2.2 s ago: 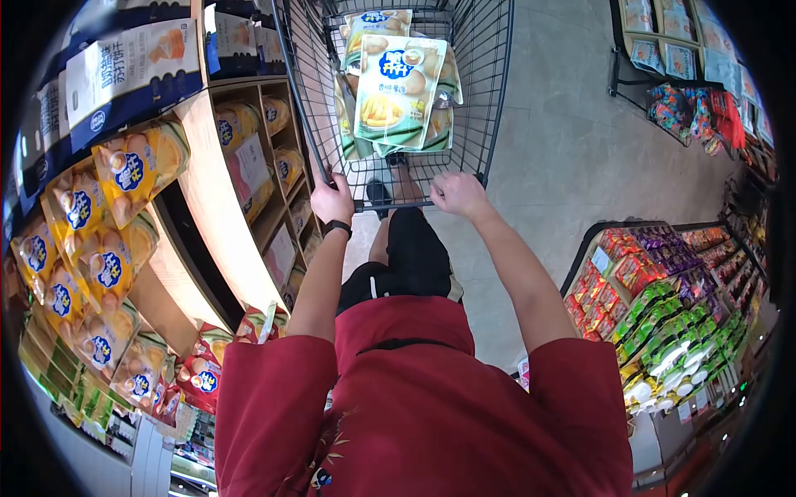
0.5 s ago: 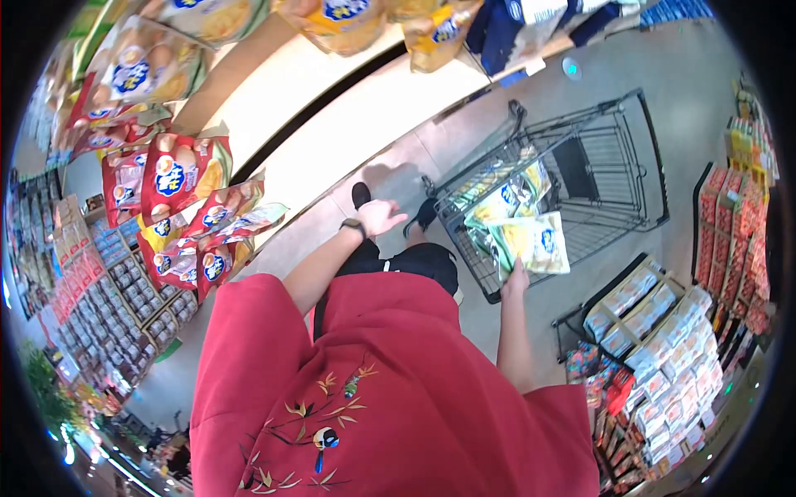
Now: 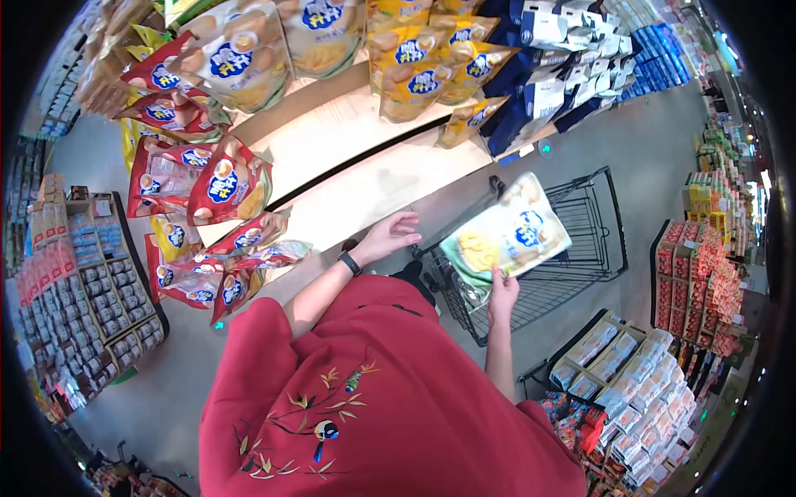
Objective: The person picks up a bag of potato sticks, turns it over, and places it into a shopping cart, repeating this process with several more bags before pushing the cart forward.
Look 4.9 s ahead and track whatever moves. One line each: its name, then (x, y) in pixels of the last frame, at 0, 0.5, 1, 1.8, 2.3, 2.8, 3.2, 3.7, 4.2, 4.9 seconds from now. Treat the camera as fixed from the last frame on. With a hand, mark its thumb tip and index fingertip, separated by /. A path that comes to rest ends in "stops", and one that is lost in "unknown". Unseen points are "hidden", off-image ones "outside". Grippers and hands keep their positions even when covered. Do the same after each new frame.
cream potato sticks bag: (507, 236) (391, 210) (360, 186) (336, 159) (285, 119) (272, 120) stops
left hand: (416, 239)/(416, 218) (370, 238)/(369, 217) (357, 215)/(348, 186) (336, 197)/(303, 186) (290, 155)/(289, 157) (287, 149)/(286, 152) (289, 146)/(284, 150) (344, 169)/(321, 151) (361, 192)/(349, 156) (376, 289)/(370, 289)
right hand: (496, 267)/(495, 263) (408, 248)/(410, 233) (403, 193)/(395, 193) (328, 136)/(326, 136) (260, 112)/(261, 109) (243, 114)/(247, 107) (273, 102)/(261, 86) (490, 209)/(489, 201) (459, 283)/(469, 278) (451, 386)/(462, 386)

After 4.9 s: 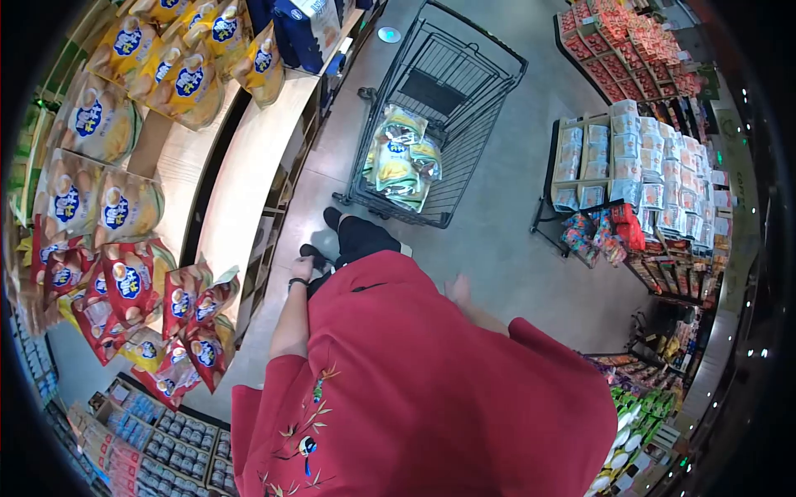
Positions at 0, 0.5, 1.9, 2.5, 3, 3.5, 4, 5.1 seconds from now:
cream potato sticks bag: (394, 165) (394, 165) (413, 164) (421, 152) (400, 138) (327, 175) (230, 190) (148, 149)
left hand: (313, 255)/(311, 260) (376, 201)/(355, 192) (407, 210)/(390, 182) (410, 217)/(387, 186) (404, 158)/(399, 153) (340, 206)/(330, 191) (237, 226)/(225, 216) (166, 179)/(157, 186)
right hand: (449, 283)/(460, 275) (458, 191)/(460, 186) (393, 163)/(400, 171) (441, 164)/(443, 168) (458, 152)/(455, 152) (371, 142)/(368, 105) (189, 186)/(193, 177) (121, 140)/(121, 139)

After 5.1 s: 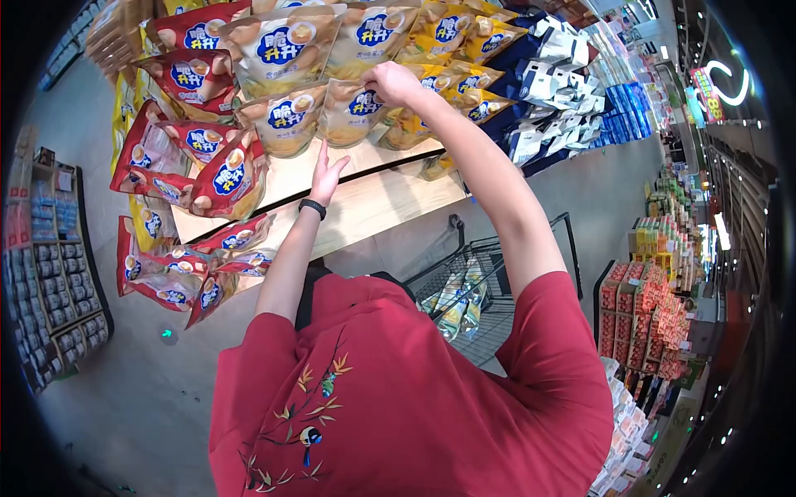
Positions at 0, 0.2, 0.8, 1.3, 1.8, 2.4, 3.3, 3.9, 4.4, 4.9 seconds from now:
black wire shopping cart: (488, 288) (488, 288) (488, 288) (488, 288) (488, 288) (488, 288) (467, 299) (495, 285) stops
cream potato sticks bag: (471, 314) (471, 314) (471, 314) (471, 314) (471, 314) (471, 314) (471, 314) (497, 326) (482, 291) (459, 314)
left hand: (348, 155)/(324, 141) (352, 157)/(329, 140) (373, 155)/(350, 133) (382, 153)/(360, 133) (383, 182)/(368, 162) (437, 320)/(429, 304) (438, 320)/(432, 312) (501, 320)/(486, 320) (496, 306)/(495, 296) (473, 329)/(473, 320)
right hand: (370, 87)/(367, 85) (367, 82)/(363, 80) (433, 177)/(435, 155) (411, 395)/(414, 393) (431, 355)/(436, 351) (474, 357)/(476, 354) (476, 322)/(472, 321) (510, 360)/(507, 357) (488, 348)/(487, 343) (493, 328)/(492, 320)

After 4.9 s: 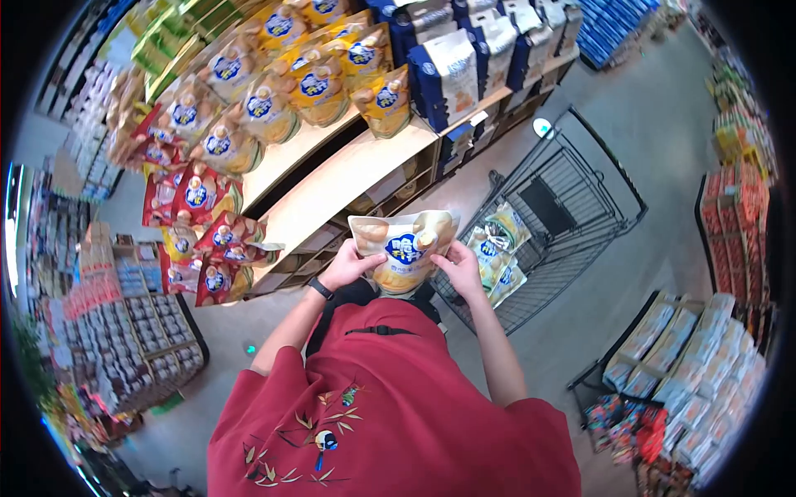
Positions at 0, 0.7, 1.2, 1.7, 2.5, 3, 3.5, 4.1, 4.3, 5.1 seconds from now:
black wire shopping cart: (535, 224) (535, 224) (535, 224) (535, 224) (535, 224) (535, 224) (535, 224) (516, 248) (516, 249) (537, 240)
cream potato sticks bag: (402, 251) (326, 211) (257, 166) (243, 161) (237, 163) stops
cream potato sticks bag: (488, 261) (488, 261) (488, 261) (488, 261) (488, 261) (488, 261) (488, 261) (488, 261) (483, 264) (505, 259)
left hand: (383, 257)/(387, 247) (273, 197)/(277, 193) (212, 165)/(212, 162) (199, 159)/(200, 157) (197, 159)/(193, 153) (267, 163)/(267, 156) (395, 225)/(400, 213) (440, 273)/(434, 259) (442, 272)/(435, 258) (449, 269)/(433, 249)
right hand: (433, 257)/(434, 247) (344, 203)/(351, 206) (268, 146)/(275, 148) (253, 143)/(256, 142) (254, 150)/(258, 144) (408, 225)/(409, 224) (437, 302)/(440, 300) (488, 295)/(493, 300) (492, 285)/(495, 293) (499, 291)/(498, 292)

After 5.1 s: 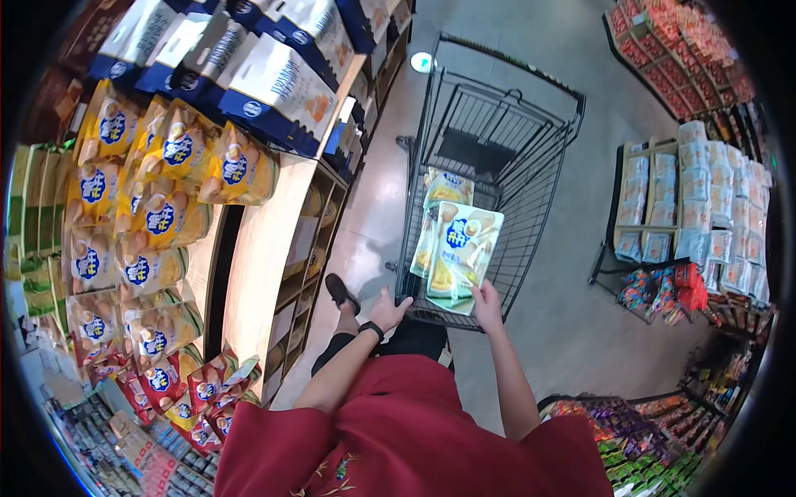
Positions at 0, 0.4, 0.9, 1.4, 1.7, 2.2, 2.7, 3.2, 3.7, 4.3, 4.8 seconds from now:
cream potato sticks bag: (461, 253) (381, 255) (215, 295) (171, 304) (177, 290) (165, 285) stops
left hand: (411, 300)/(384, 285) (346, 304)/(336, 266) (203, 335)/(197, 333) (176, 335)/(178, 344) (175, 323)/(176, 327) (179, 321)/(177, 321) (177, 329)/(176, 329) (177, 332)/(177, 330) (180, 335)/(180, 333) (206, 323)/(206, 319) (336, 305)/(337, 296)
right hand: (474, 289)/(474, 289) (414, 310)/(407, 296) (221, 306)/(214, 293) (126, 319)/(107, 305) (135, 300)/(134, 295) (131, 288)/(131, 285) (131, 288)/(131, 284) (131, 290)/(130, 288) (128, 290)/(117, 289) (255, 276)/(243, 260) (447, 359)/(456, 350)

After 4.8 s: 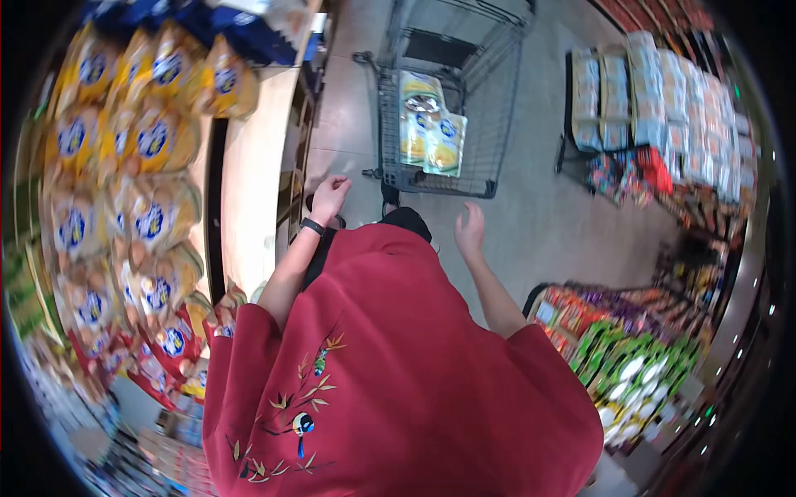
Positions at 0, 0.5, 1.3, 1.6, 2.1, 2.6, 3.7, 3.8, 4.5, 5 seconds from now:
black wire shopping cart: (445, 99) (449, 118) (434, 133) (437, 133) (441, 137) (438, 129) (440, 74) stops
cream potato sticks bag: (444, 143) (444, 143) (447, 139) (443, 138) (438, 141) (440, 135) (361, 246) (346, 264) (275, 298) (220, 275)
left hand: (348, 182)/(344, 178) (422, 187)/(395, 161) (421, 184)/(392, 170) (422, 182)/(395, 169) (425, 179)/(401, 171) (419, 188)/(392, 165) (355, 266)/(345, 253) (341, 284)/(332, 272) (254, 339)/(248, 331) (204, 308)/(203, 305)
right hand: (461, 216)/(467, 205) (466, 180)/(471, 171) (438, 159)/(459, 155) (433, 157)/(453, 155) (439, 147)/(443, 157) (442, 142)/(442, 140) (392, 226)/(380, 225) (377, 236)/(366, 240) (278, 257)/(282, 260) (223, 235)/(225, 232)

